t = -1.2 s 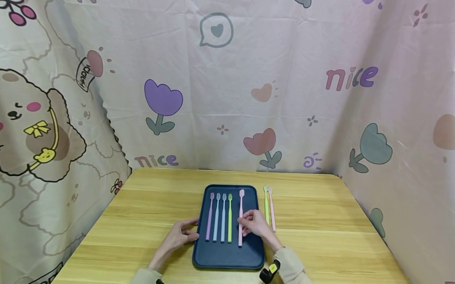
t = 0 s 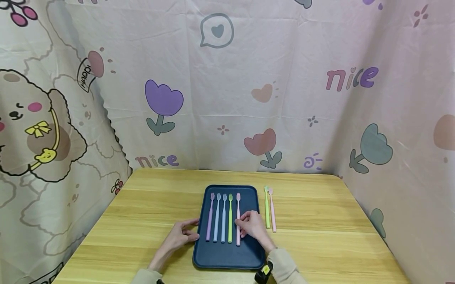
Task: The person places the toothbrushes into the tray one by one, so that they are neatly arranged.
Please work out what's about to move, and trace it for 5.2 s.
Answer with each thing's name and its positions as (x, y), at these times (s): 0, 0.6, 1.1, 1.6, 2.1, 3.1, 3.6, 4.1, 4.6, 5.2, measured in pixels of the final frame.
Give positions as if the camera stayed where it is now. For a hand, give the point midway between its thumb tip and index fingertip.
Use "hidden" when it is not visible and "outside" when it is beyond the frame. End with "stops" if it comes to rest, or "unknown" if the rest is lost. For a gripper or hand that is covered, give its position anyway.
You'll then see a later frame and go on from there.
right hand: (233, 225) (233, 225) (232, 224) (233, 225) (232, 225) (232, 224) (232, 224) (232, 224) (238, 218) (272, 212)

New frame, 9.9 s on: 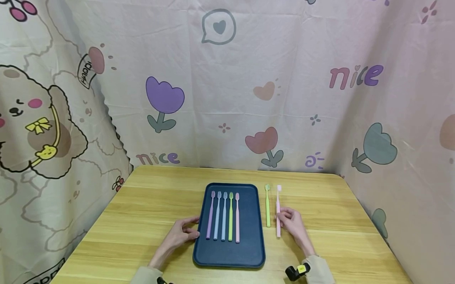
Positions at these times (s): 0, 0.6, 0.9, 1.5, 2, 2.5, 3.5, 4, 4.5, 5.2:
pink toothbrush: (279, 211) (270, 211) (266, 211) (255, 212) (249, 215) (246, 215) stops
right hand: (274, 215) (265, 218) (260, 218) (248, 219) (243, 220) (240, 221) stops

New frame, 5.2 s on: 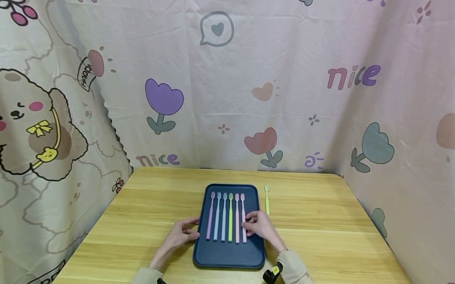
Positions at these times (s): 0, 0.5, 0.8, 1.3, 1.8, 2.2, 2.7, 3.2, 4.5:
right hand: (239, 224) (239, 225) (239, 225) (239, 225) (240, 224) (260, 210) (265, 210) (266, 210) (267, 214)

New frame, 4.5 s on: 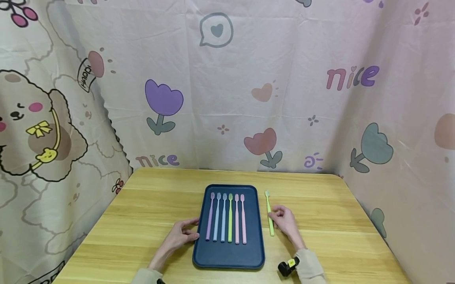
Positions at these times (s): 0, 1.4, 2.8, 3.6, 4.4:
lime green toothbrush: (269, 213) (271, 216) (272, 214) (260, 216) (254, 218)
right hand: (266, 215) (267, 220) (267, 220) (255, 222) (250, 224)

